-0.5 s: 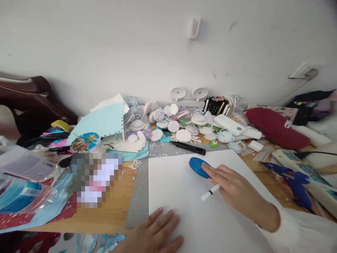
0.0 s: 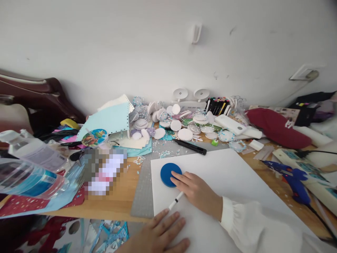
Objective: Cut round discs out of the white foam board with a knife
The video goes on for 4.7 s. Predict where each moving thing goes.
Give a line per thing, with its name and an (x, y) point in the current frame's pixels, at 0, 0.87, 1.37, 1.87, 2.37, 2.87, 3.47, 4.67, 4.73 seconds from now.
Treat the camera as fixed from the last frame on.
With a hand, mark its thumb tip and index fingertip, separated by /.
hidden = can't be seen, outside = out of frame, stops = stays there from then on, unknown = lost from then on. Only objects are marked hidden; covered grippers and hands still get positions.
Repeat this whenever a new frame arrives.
round blue plastic lid: (171, 175) (170, 167) (170, 167) (170, 167) (171, 168) (172, 179) stops
white marker pen: (179, 197) (185, 185) (194, 221) (230, 178) (227, 185) (218, 207) (176, 145) (172, 157) (172, 157)
small white marker cap: (173, 204) (178, 190) (190, 221) hidden hidden hidden hidden (160, 140) (160, 140)
left hand: (172, 248)/(188, 242) (172, 237)/(179, 229) (192, 215)/(182, 233) (162, 151)/(159, 157) (182, 195)/(183, 169) (184, 203)/(180, 176) (186, 201)/(179, 176) (181, 189)/(179, 179) (181, 189)/(179, 179)
right hand: (181, 185)/(170, 179) (184, 188)/(177, 164) (197, 210)/(199, 219) (229, 180)/(224, 173) (222, 187)/(213, 180) (223, 211)/(209, 197) (172, 140)/(169, 145) (161, 156)/(160, 159) (161, 156)/(160, 159)

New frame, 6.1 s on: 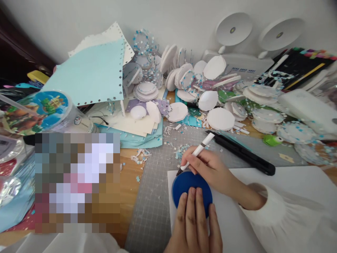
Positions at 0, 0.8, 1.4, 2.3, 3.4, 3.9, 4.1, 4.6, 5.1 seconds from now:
round blue plastic lid: (192, 195) (192, 195) (206, 209) (213, 218) (214, 214) (218, 214) (218, 215) (196, 200) (185, 203)
white marker pen: (196, 153) (215, 158) (265, 222) outside outside outside outside hidden (160, 191)
left hand: (209, 221)/(210, 208) (216, 251)/(213, 204) (204, 226)/(207, 208) (211, 217)/(207, 201) (206, 220)/(205, 202) (208, 221)/(206, 201) (210, 218)/(206, 202) outside/(216, 221) outside/(212, 219)
right hand: (186, 154)/(183, 167) (202, 160)/(196, 171) (236, 206)/(227, 207) outside outside outside/(181, 251) outside unknown

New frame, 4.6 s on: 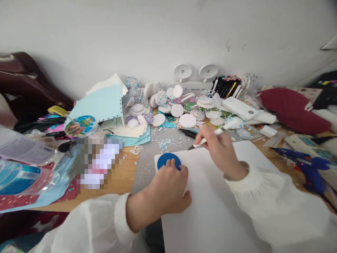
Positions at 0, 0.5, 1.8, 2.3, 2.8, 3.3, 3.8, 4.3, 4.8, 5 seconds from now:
round blue plastic lid: (169, 164) (167, 173) (170, 162) (171, 167) (182, 155) (201, 141) (186, 160) (184, 166) stops
white marker pen: (206, 139) (147, 157) (202, 138) (187, 161) (199, 153) (216, 140) (202, 154) (197, 159) stops
large white foam board: (221, 195) (221, 195) (221, 195) (221, 195) (219, 200) (217, 200) (203, 194) (195, 169) stops
left hand: (188, 191)/(181, 174) (202, 205)/(184, 179) (201, 191)/(186, 170) unknown
right hand: (198, 127)/(196, 147) (138, 164)/(154, 173) (192, 133)/(186, 136) (176, 178)/(177, 157) (183, 169)/(189, 146) (199, 150)/(206, 134) (191, 173)/(192, 149) (190, 179)/(184, 157) (192, 174)/(184, 157) (194, 173)/(184, 157)

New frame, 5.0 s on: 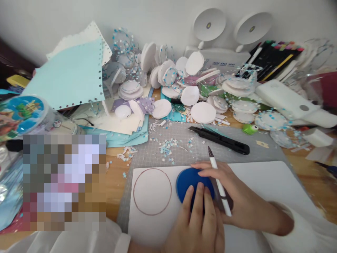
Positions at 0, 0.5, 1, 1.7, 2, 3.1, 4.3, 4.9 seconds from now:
white marker pen: (219, 182) (217, 180) (216, 180) (215, 180) (215, 181) (216, 181) (215, 179) (289, 167)
left hand: (222, 230)/(215, 206) (223, 233)/(214, 205) (224, 233)/(213, 201) (223, 236)/(212, 198) (219, 229)/(211, 199) (220, 233)/(212, 199) (229, 245)/(216, 201) (217, 245)/(214, 203)
right hand: (210, 200)/(199, 177) (206, 197)/(197, 177) (208, 194)/(196, 177) (208, 196)/(195, 178) (206, 196)/(196, 178) (207, 200)/(197, 182) (206, 197)/(196, 178) (270, 159)/(238, 152)

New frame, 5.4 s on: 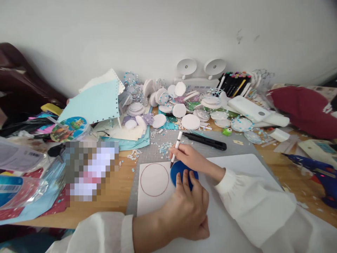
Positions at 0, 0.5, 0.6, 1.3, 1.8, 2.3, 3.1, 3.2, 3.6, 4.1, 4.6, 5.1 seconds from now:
round blue plastic lid: (184, 175) (184, 174) (184, 174) (191, 178) (191, 184) (191, 191) (190, 193) (191, 193) (192, 192) (186, 194) (177, 182) (182, 178)
white marker pen: (176, 148) (187, 144) (192, 145) (226, 197) (231, 220) (228, 226) (217, 229) (215, 234) (186, 218) (304, 178) (170, 155) (167, 150)
left hand: (204, 214)/(199, 183) (203, 214)/(199, 183) (204, 215)/(200, 183) (192, 189)/(191, 188) (196, 180)/(190, 181) (193, 172)/(191, 173) (194, 173)/(190, 172) (194, 173)/(191, 173) (193, 175)/(190, 174) (193, 181)/(187, 182) (209, 221)/(197, 183) (207, 219)/(198, 181)
right hand: (169, 148)/(170, 158) (180, 145)/(179, 155) (185, 146)/(183, 155) (214, 185)/(207, 187) (215, 200)/(207, 203) (214, 206)/(205, 209) (202, 209)/(192, 212) (197, 210)/(186, 211) (186, 216)/(175, 211) (257, 167)/(246, 192) (157, 156)/(169, 175) (157, 153)/(166, 169)

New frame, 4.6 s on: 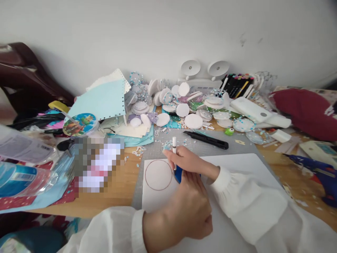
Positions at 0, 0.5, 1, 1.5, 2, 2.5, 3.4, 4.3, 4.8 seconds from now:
round blue plastic lid: (181, 175) (186, 172) (188, 168) (193, 152) (233, 160) (184, 122) (162, 104) (159, 107) (159, 107)
white marker pen: (174, 150) (171, 146) (228, 138) (230, 146) (231, 146) (230, 147) (225, 150) (245, 155) hidden
small white marker cap: hidden hidden hidden hidden hidden hidden hidden (186, 152) (192, 206)
left hand: (210, 213)/(200, 178) (208, 212)/(201, 176) (208, 198)/(198, 181) (175, 141)/(189, 141) (179, 138)/(210, 146) unknown
right hand: (162, 151)/(173, 169) (161, 149)/(170, 164) (212, 133)/(207, 137) (219, 142)/(216, 143) (219, 143)/(216, 144) (219, 144)/(216, 146) (216, 145)/(210, 149) (242, 149)/(231, 154) outside

